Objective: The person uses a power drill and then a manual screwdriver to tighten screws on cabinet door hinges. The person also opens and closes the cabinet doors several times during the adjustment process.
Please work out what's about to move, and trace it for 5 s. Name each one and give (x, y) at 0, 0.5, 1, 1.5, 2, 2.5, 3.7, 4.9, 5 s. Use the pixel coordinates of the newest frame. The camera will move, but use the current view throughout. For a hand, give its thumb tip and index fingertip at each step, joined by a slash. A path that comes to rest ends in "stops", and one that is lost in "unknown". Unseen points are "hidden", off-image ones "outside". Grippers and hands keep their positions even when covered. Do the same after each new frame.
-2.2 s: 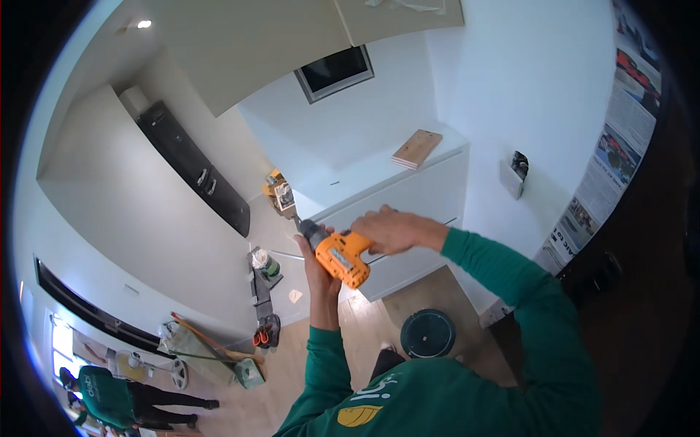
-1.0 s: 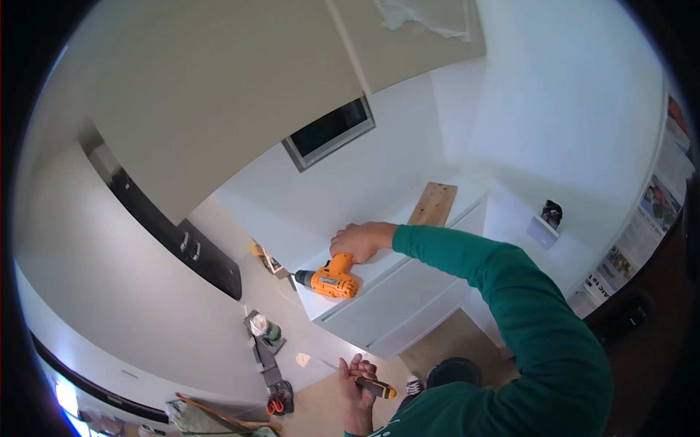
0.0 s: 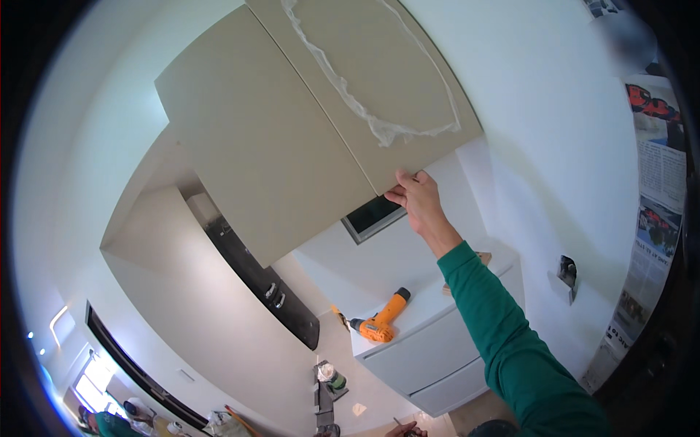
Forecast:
screwdriver with black and yellow handle: (402, 429) (417, 431) (363, 325) (388, 192) (402, 126) (411, 124) (409, 129) (405, 118) (403, 121)
beige cabinet door with torn plastic film: (377, 87) (386, 109) (408, 121) (482, 96) (499, 89) (504, 84) (510, 87) stops
left hand: (409, 421)/(418, 430) (417, 427)/(422, 419) (369, 344)/(369, 330) (388, 208)/(379, 200) (403, 135)/(395, 126) (411, 134)/(404, 126) (408, 138)/(404, 129) (404, 121)/(392, 122) (405, 122)/(392, 117)
right hand: (398, 169)/(396, 173) (393, 169)/(391, 174) (429, 163)/(415, 167) (521, 143)/(506, 150) (546, 134)/(533, 135) (548, 131)/(535, 134) (556, 127)/(539, 130) (558, 120)/(542, 129) (557, 119)/(541, 128)

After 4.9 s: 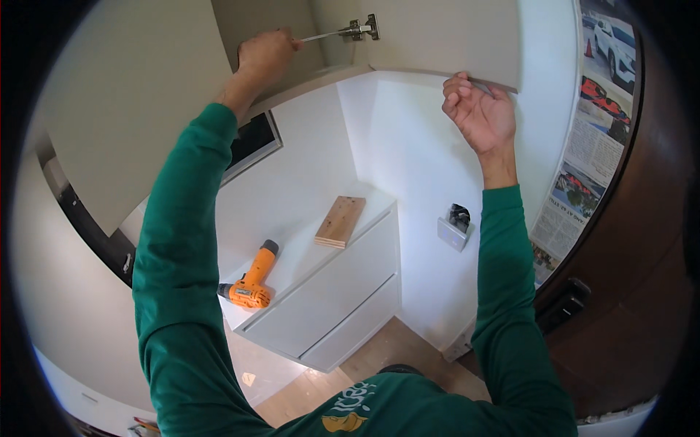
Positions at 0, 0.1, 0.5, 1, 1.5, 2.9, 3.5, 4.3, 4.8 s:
screwdriver with black and yellow handle: (300, 40) (298, 42) (302, 43) (300, 47) (302, 44) (256, 39) (203, 359) (365, 388) (375, 388)
beige cabinet door with torn plastic film: (446, 35) (444, 33) (447, 33) (447, 36) (448, 37) (425, 27) (336, 35) (331, 33) (331, 33)
left hand: (298, 43)/(282, 44) (300, 43)/(285, 37) (306, 39)/(285, 53) (304, 54)/(286, 50) (312, 35)/(293, 54) (253, 45)/(244, 74) (187, 364)/(221, 357) (358, 403)/(384, 409) (369, 407)/(390, 411)
right hand: (486, 77)/(471, 78) (485, 76)/(470, 78) (488, 76)/(472, 78) (486, 77)/(470, 77) (487, 77)/(470, 78) (454, 86)/(429, 88) (340, 92)/(329, 125) (354, 349)/(355, 372) (349, 361)/(347, 383)

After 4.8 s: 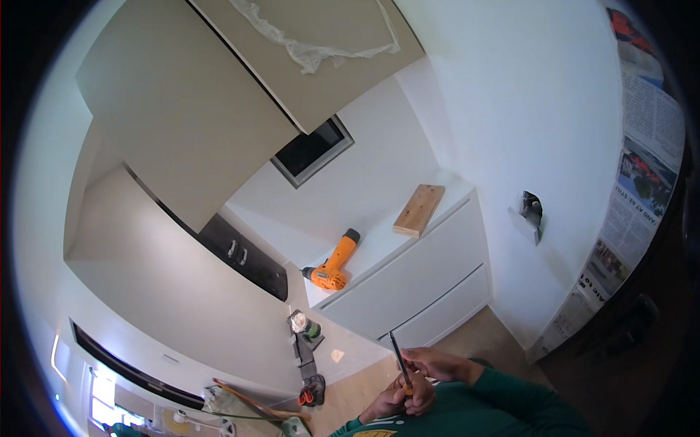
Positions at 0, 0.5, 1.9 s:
right hand: (405, 348)/(399, 368) (396, 359)/(388, 379) (403, 356)/(396, 376)

